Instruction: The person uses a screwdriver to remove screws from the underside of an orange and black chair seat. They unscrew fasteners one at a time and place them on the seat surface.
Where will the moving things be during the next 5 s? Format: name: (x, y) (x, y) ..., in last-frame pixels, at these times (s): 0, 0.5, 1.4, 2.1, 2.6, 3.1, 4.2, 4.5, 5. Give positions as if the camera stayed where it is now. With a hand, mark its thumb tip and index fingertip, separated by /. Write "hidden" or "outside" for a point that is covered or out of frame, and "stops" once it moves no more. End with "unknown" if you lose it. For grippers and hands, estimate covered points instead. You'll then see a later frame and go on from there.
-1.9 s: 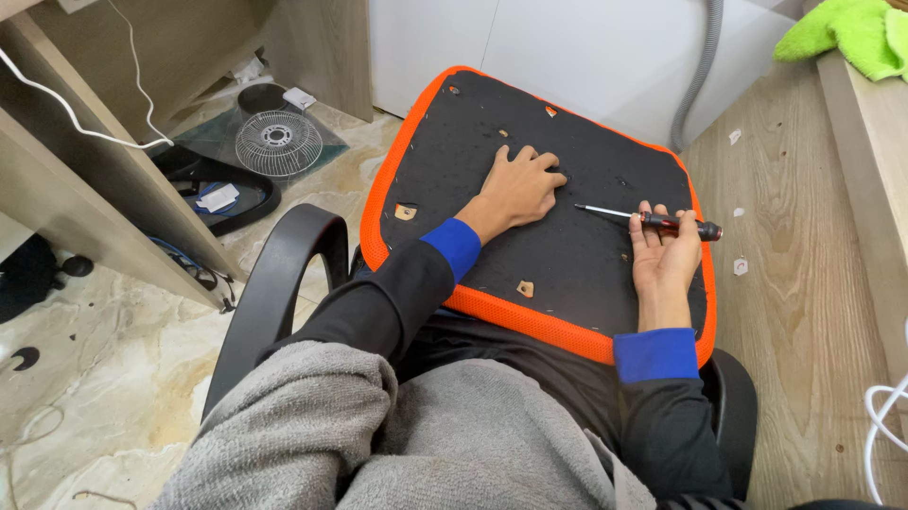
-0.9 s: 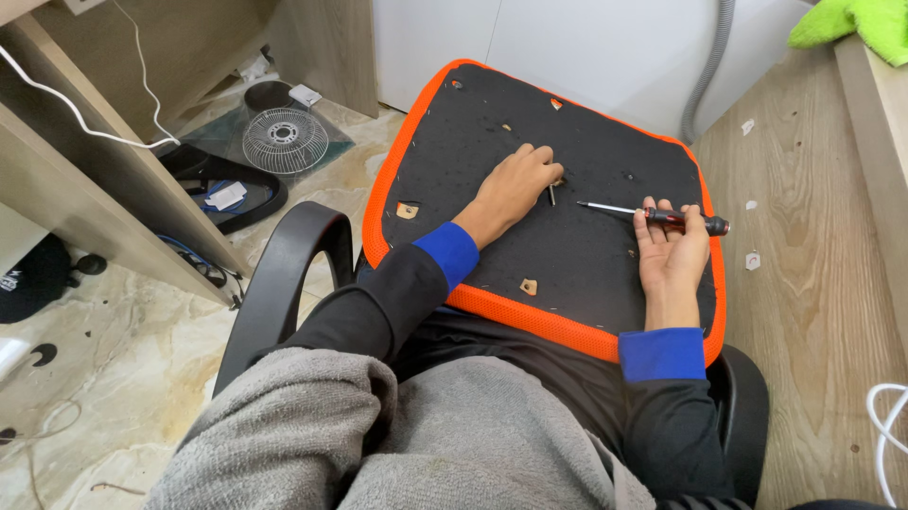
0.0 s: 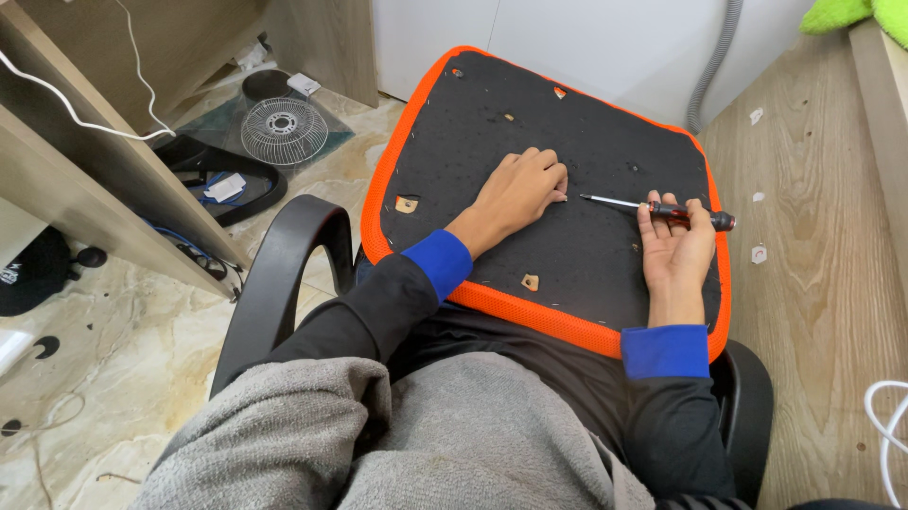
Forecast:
small metal screw: hidden hidden hidden hidden (465, 199) (430, 174) (545, 281) stops
left hand: (564, 196)/(556, 190) (560, 193)/(550, 184) (571, 232)/(559, 207) (518, 210)/(522, 210) (464, 200)/(469, 194) (442, 184)/(437, 174) (549, 285)/(556, 280) (523, 272)/(540, 278) (536, 294)/(540, 285)

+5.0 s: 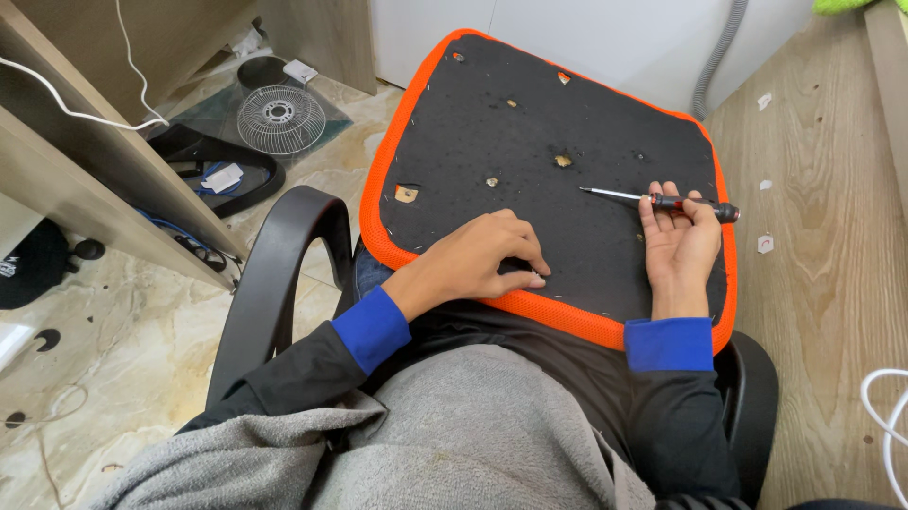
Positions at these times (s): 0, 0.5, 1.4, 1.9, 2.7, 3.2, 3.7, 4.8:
red and black screwdriver: (658, 201) (695, 184) (704, 176) (673, 180) (614, 209) (613, 211) (608, 205) (610, 200)
small metal screw: (541, 276) hidden hidden hidden hidden hidden (532, 258) (534, 254)
left hand: (537, 286)/(541, 276) (538, 278)/(540, 269) (542, 295)/(545, 249) (538, 257)/(532, 247) (527, 267)/(520, 259) (531, 267)/(527, 256) stops
right hand: (691, 206)/(691, 191) (730, 171)/(795, 160) (730, 166)/(839, 153) (692, 178)/(793, 141) (629, 200)/(678, 164) (630, 200)/(672, 165) (611, 203)/(687, 141) (603, 203)/(698, 138)

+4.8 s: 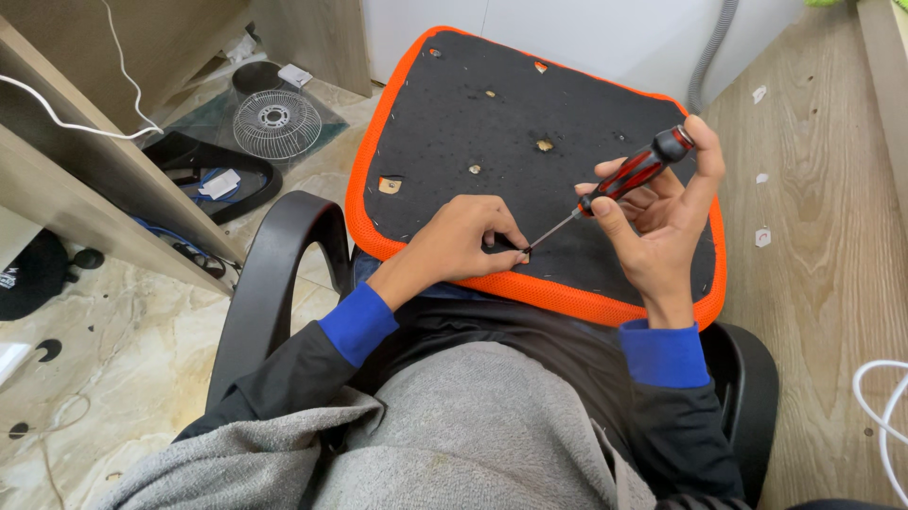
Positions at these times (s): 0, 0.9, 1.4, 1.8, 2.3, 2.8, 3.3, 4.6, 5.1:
red and black screwdriver: (600, 195) (597, 208) (600, 215) (596, 219) (597, 215) (598, 209) (597, 205) (596, 213) (601, 213)
small metal screw: (526, 252) (544, 261) stops
orange and black chair seat: (536, 177) (549, 182) stops
left hand: (522, 259)/(522, 247) (448, 198)/(388, 134) (540, 305)/(544, 260) (521, 310)/(539, 260) stops
right hand: (593, 199)/(686, 130) (592, 205)/(661, 137) (606, 210)/(664, 137) (594, 216)/(659, 140) (607, 203)/(656, 137) (630, 208)/(665, 140) (618, 189)/(658, 126) (595, 213)/(649, 136) (609, 213)/(666, 137)

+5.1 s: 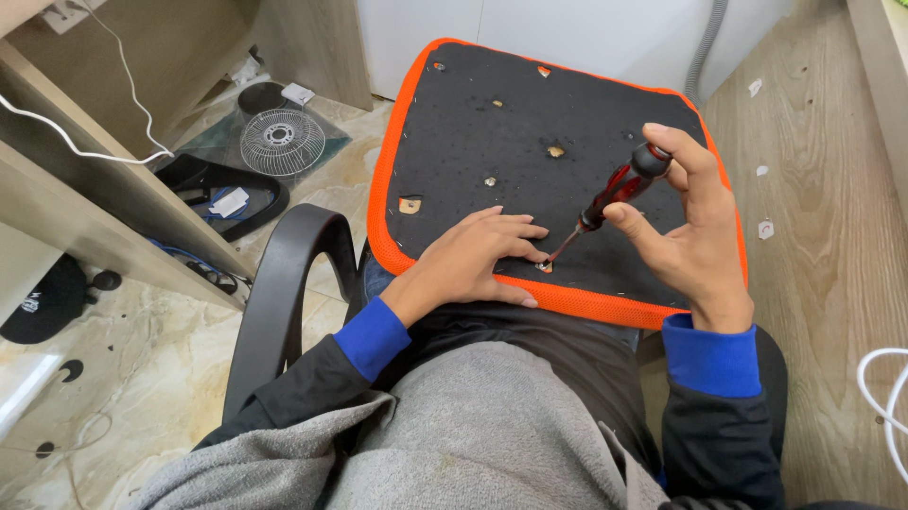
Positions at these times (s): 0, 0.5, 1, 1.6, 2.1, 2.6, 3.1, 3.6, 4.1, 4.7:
right hand: (608, 210)/(659, 133) (600, 203)/(639, 127) (613, 208)/(644, 137) (593, 207)/(647, 138) (599, 195)/(645, 129) (624, 202)/(664, 127) (611, 197)/(662, 134) (609, 205)/(659, 140) (613, 205)/(657, 141) (608, 206)/(649, 143)

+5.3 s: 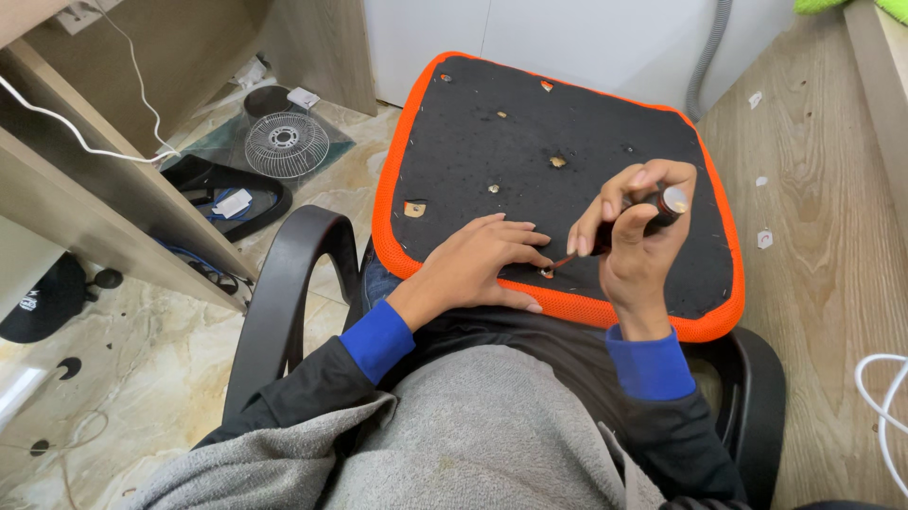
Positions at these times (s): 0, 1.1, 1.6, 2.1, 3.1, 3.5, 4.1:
left hand: (536, 314)/(546, 265) (531, 263)/(532, 236) (476, 218)/(429, 155) (475, 225)/(428, 163) (555, 318)/(571, 253) (553, 317)/(567, 252) (552, 319)/(561, 257)
right hand: (641, 222)/(637, 191) (659, 210)/(613, 204) (647, 209)/(610, 204) (679, 214)/(617, 212) (652, 221)/(620, 197) (659, 220)/(610, 201) (613, 238)/(594, 211)

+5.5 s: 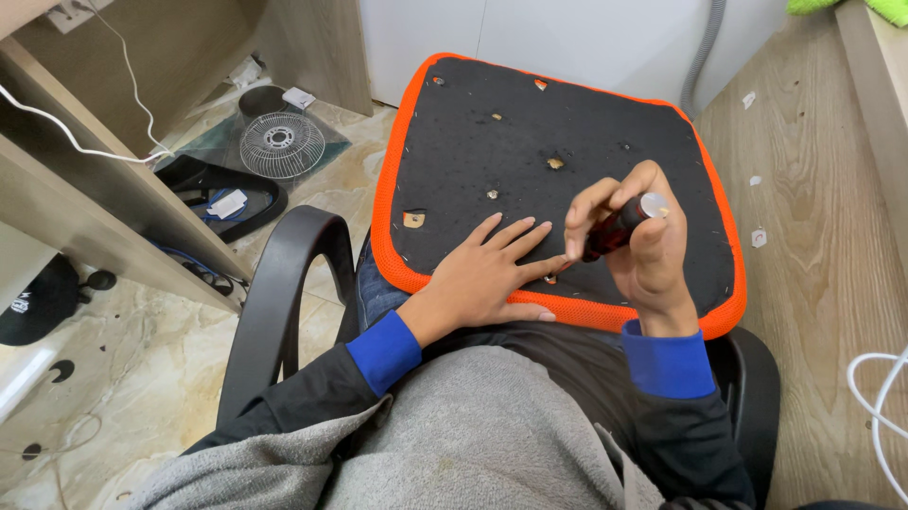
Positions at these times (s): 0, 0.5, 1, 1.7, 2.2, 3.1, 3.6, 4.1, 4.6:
left hand: (550, 321)/(564, 256) (530, 276)/(538, 229) (537, 300)/(540, 230) stops
right hand: (666, 233)/(616, 212) (664, 222)/(614, 208) (662, 217)/(616, 198) (695, 201)/(608, 208) (689, 217)/(617, 216) (698, 200)/(617, 206) (689, 210)/(633, 196) (680, 221)/(624, 201) (672, 228)/(621, 207)

